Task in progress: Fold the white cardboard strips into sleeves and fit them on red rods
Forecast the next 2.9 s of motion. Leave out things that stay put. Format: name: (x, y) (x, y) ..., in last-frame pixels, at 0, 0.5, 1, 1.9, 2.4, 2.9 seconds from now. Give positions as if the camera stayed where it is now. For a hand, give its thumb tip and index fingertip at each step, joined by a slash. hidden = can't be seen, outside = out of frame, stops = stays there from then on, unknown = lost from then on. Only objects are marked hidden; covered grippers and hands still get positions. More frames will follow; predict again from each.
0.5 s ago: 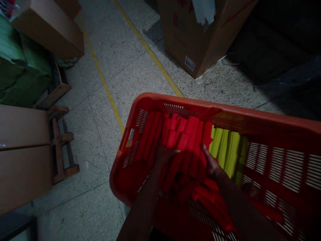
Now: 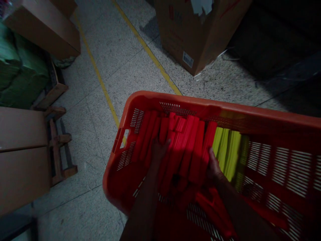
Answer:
bunch of red rods: (186, 151) (187, 158) (188, 159) (187, 159) (189, 159) (192, 161)
left hand: (170, 140)/(159, 137) (173, 136)/(162, 136) (167, 129)/(162, 135) unknown
right hand: (209, 148)/(193, 149) (205, 148)/(196, 147) (205, 149)/(198, 148) (207, 150)/(200, 152) stops

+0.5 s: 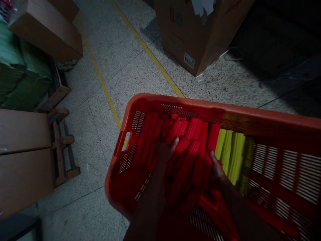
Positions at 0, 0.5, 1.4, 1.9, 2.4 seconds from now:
bunch of red rods: (190, 161) (191, 161) (190, 162) (192, 162) (196, 164)
left hand: (175, 138)/(164, 138) (169, 131)/(165, 137) unknown
right hand: (208, 151)/(199, 150) (209, 152)/(201, 150) (211, 153)/(204, 154) (213, 155)/(207, 154) (212, 157)/(206, 154)

